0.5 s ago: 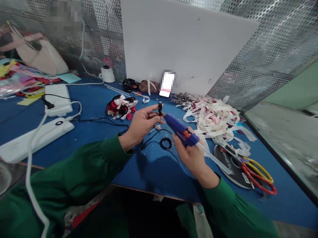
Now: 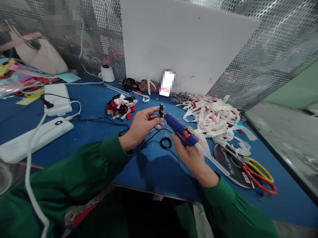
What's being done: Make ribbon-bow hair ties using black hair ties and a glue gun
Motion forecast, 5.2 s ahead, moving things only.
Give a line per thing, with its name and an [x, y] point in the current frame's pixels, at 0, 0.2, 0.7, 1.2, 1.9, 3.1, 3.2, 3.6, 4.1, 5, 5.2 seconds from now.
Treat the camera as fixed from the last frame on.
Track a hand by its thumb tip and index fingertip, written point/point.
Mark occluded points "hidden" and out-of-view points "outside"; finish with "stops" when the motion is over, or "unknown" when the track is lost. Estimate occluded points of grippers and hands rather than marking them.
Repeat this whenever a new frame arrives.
blue glue gun: [183, 131] [183, 130] [183, 130] [181, 131] [186, 126] [194, 120] [190, 122] [179, 124] [178, 123] [177, 121] [177, 121]
black hair tie: [161, 110] [161, 110] [160, 108] [160, 108] [160, 107] [156, 106] [155, 107] [152, 106] [151, 108] [161, 119] [162, 120]
small white ribbon bow: [158, 128] [158, 128] [158, 128] [158, 128] [158, 128] [158, 128] [158, 128] [158, 128] [152, 129] [176, 123] [175, 125]
left hand: [166, 119]/[167, 108] [166, 119]/[167, 108] [164, 117]/[164, 106] [165, 117]/[165, 106] [163, 117]/[164, 105] [161, 113]/[160, 105] [159, 113]/[159, 105] [156, 112]/[156, 106] [155, 113]/[157, 107] [169, 127]/[167, 120] [170, 129]/[168, 122]
right hand: [173, 135]/[178, 137] [174, 134]/[178, 139] [174, 134]/[179, 139] [172, 135]/[177, 138] [177, 128]/[174, 139] [188, 119]/[185, 125] [185, 120]/[184, 125] [180, 127]/[183, 128] [161, 128]/[161, 128] [174, 128]/[170, 131] [173, 128]/[169, 130]

